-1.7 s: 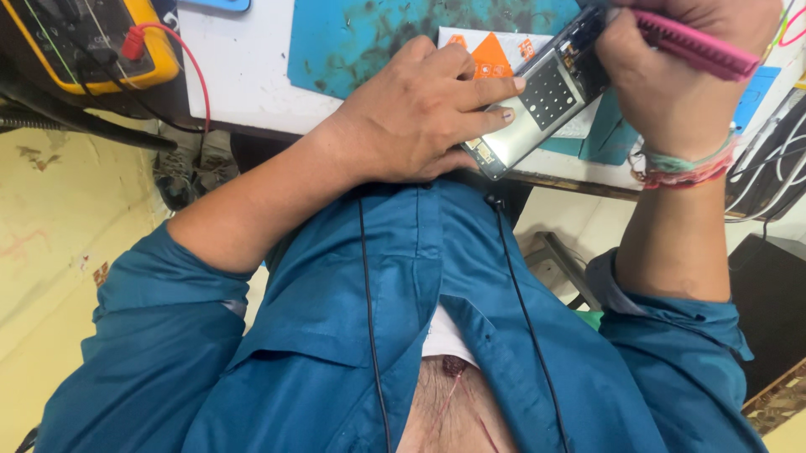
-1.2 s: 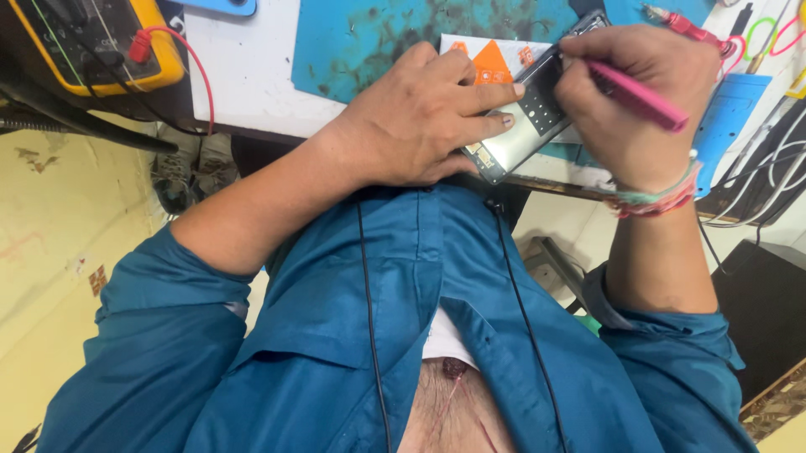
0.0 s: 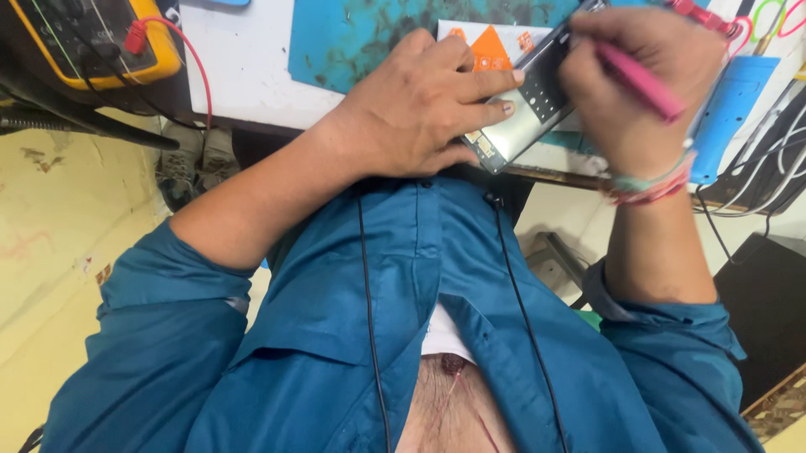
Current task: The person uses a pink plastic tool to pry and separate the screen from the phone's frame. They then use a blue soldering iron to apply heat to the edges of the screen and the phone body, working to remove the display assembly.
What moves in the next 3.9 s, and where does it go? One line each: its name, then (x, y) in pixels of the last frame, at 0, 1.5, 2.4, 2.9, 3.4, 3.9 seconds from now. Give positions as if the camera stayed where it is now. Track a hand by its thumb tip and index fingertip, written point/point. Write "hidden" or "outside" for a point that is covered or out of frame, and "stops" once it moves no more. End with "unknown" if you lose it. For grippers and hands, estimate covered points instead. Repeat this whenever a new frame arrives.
pink utility knife: (632, 77) (596, 124) (571, 133) (544, 153) (611, 155) (558, 185)
opened smartphone: (535, 93) (538, 85) (544, 77) (553, 73) (548, 55) (564, 45)
left hand: (464, 165)/(504, 113) (470, 163)/(506, 113) (471, 163)/(496, 118) (466, 141)/(476, 90) (469, 138)/(492, 77) (502, 143)/(501, 126)
right hand: (580, 56)/(575, 39) (552, 86)/(549, 73) (514, 100)/(509, 89) (504, 114)/(505, 108) (564, 108)/(576, 96) (507, 165)/(518, 148)

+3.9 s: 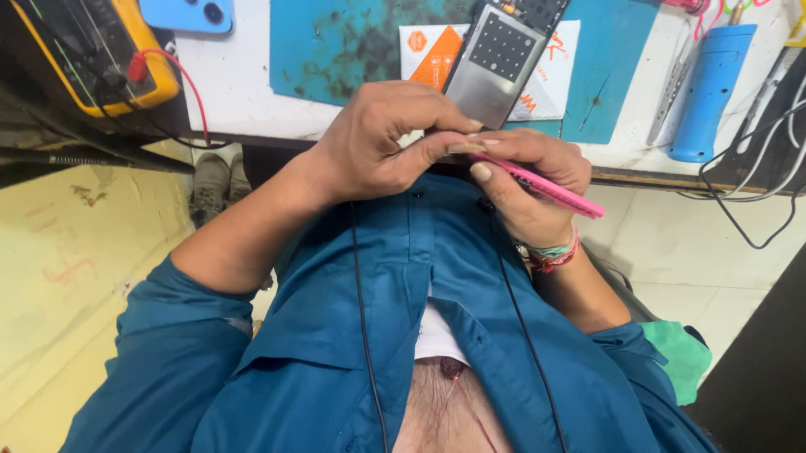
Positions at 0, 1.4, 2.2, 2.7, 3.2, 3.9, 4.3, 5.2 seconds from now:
pink utility knife: (531, 180) (550, 107) hidden hidden (567, 116) hidden hidden hidden
opened smartphone: (504, 48) (514, 86) (493, 72) (469, 71) (506, 66) (470, 65) (469, 60) (464, 71)
left hand: (461, 143)/(461, 128) (412, 127)/(409, 94) (449, 113)/(444, 26) (447, 112)/(446, 27) (438, 104)/(449, 31) (447, 110)/(454, 22) (450, 106)/(451, 25) (452, 107)/(463, 13)
right hand: (481, 167)/(488, 149) (494, 143)/(534, 36) (521, 54)/(500, 23) (490, 52)/(481, 33) (471, 101)/(451, 91) (475, 57)/(474, 51) (475, 70)/(470, 64) (478, 64)/(471, 55)

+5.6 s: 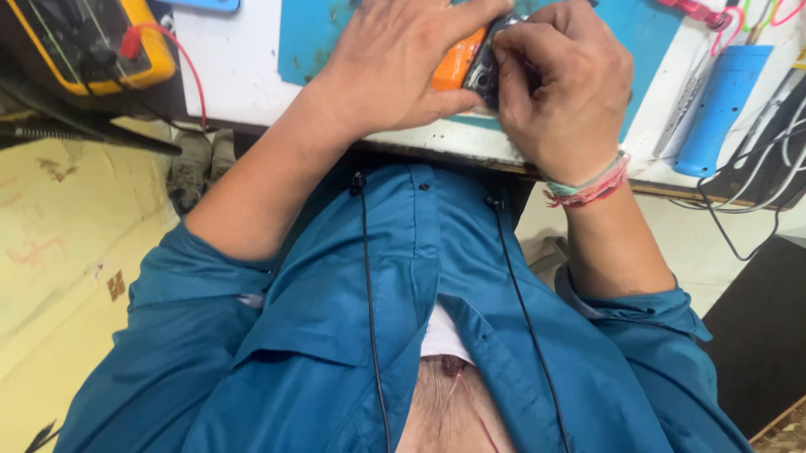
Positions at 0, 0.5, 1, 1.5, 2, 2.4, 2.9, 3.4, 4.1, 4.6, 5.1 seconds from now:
pink utility knife: hidden hidden hidden (542, 52) (572, 66) (595, 78) (625, 92) (623, 101) (614, 111) (612, 112) (607, 93)
opened smartphone: (496, 65) (510, 53) (498, 56) (504, 68) (501, 66) (502, 69) (497, 64) (496, 66) (516, 54) (547, 55) (556, 86)
right hand: (513, 57)/(512, 53) (508, 73)/(503, 67) (499, 75)/(498, 74) (520, 58)/(514, 45) (527, 50)/(518, 41) (525, 49)/(516, 49) (520, 60)/(508, 54) (518, 53)/(511, 50) (507, 83)/(492, 70) (504, 93)/(482, 82) (587, 79)/(591, 63)

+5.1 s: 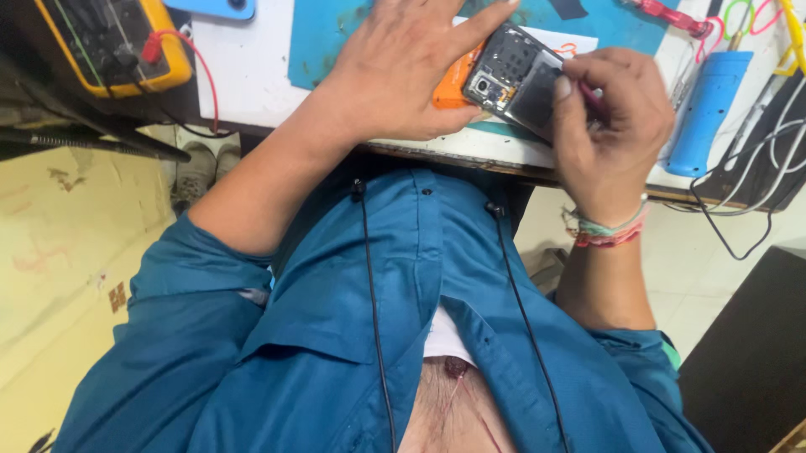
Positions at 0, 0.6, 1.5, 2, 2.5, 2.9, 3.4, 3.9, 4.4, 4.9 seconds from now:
pink utility knife: (589, 96) hidden hidden hidden hidden (669, 100) (676, 96) hidden hidden hidden
opened smartphone: (542, 91) (539, 73) (539, 78) (537, 82) (528, 86) (531, 79) (526, 83) (530, 80) (542, 79) (540, 80)
orange and white flat box: (469, 70) (469, 70) (489, 51) stops
left hand: (471, 114)/(499, 8) (473, 151)/(444, 61) (474, 155)/(502, 99) (481, 170)/(503, 110) (486, 168)/(505, 111) stops
right hand: (570, 83)/(572, 68) (523, 73)/(522, 61) (597, 29)/(596, 14) (595, 32)/(579, 12) (573, 56)/(566, 55) (561, 53)/(550, 52) (540, 70)/(541, 72) (542, 56)/(539, 57) (607, 24)/(601, 25) (597, 33)/(590, 32)

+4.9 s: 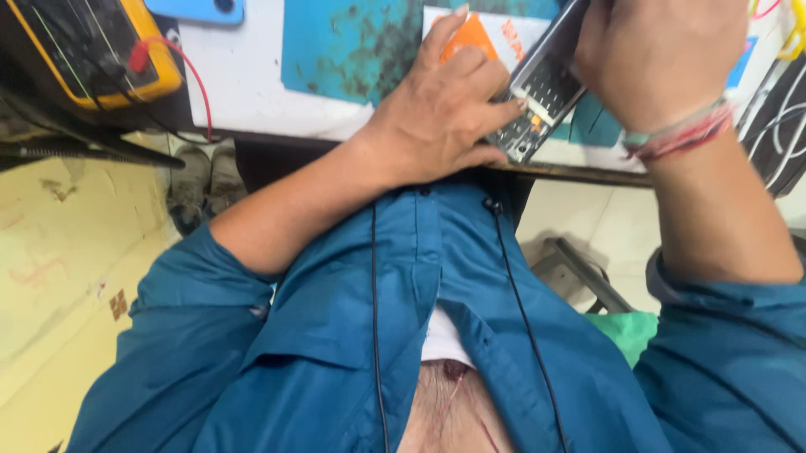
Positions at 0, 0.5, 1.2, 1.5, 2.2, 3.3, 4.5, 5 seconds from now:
pink utility knife: hidden hidden (652, 132) (640, 142) (613, 165) (628, 147) (577, 119) (585, 87)
opened smartphone: (552, 78) (564, 60) (566, 51) (568, 57) (555, 76) (560, 75) (560, 58) (560, 58)
left hand: (498, 165)/(514, 110) (500, 153)/(509, 103) (511, 155)/(574, 5) (505, 159)/(570, 3) (504, 143)/outside (503, 151)/(566, 14) (467, 93)/(448, 67) (478, 71)/(454, 75)
right hand: (611, 29)/(604, 27) (523, 68)/(532, 72) (532, 104)/(538, 96) (524, 108)/(525, 107) (495, 138)/(497, 129) (510, 147)/(502, 128) (567, 119)/(573, 109) (571, 71)/(577, 63)

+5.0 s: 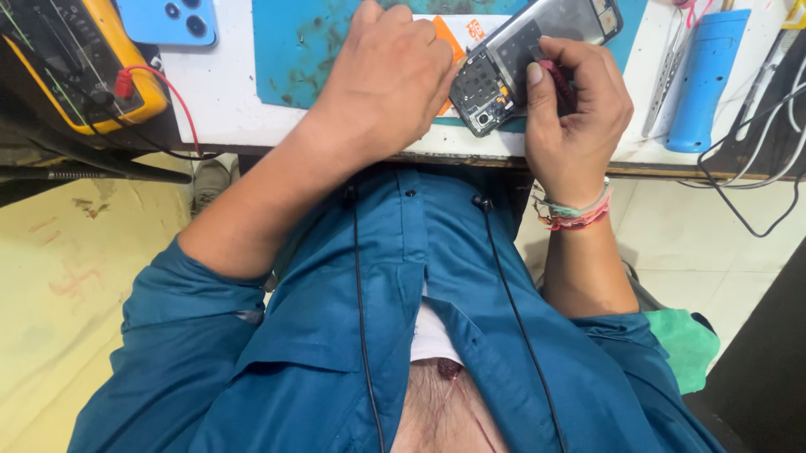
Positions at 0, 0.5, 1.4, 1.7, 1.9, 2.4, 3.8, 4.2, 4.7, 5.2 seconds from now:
pink utility knife: (557, 79) (557, 75) (511, 121) (630, 65) (607, 64) (542, 61) (565, 109) (565, 100) (557, 101) hidden
opened smartphone: (534, 55) (534, 55) (534, 55) (543, 49) (550, 53) (520, 69) (515, 68) (514, 70) (515, 68) (497, 80)
left hand: (449, 70)/(428, 75) (448, 69)/(417, 64) (467, 96)/(447, 106) (481, 138)/(484, 80) (464, 136)/(465, 71) (426, 126)/(428, 11) (448, 117)/(442, 16) (442, 113)/(443, 11) (449, 110)/(446, 5) (451, 119)/(450, 13)
right hand: (541, 64)/(546, 55) (541, 59)/(544, 51) (497, 117)/(513, 95) (553, 55)/(631, 21) (505, 64)/(593, 9) (535, 84)/(533, 21) (467, 83)/(450, 75) (469, 79)/(452, 71) (464, 112)/(437, 101) (482, 59)/(468, 45)

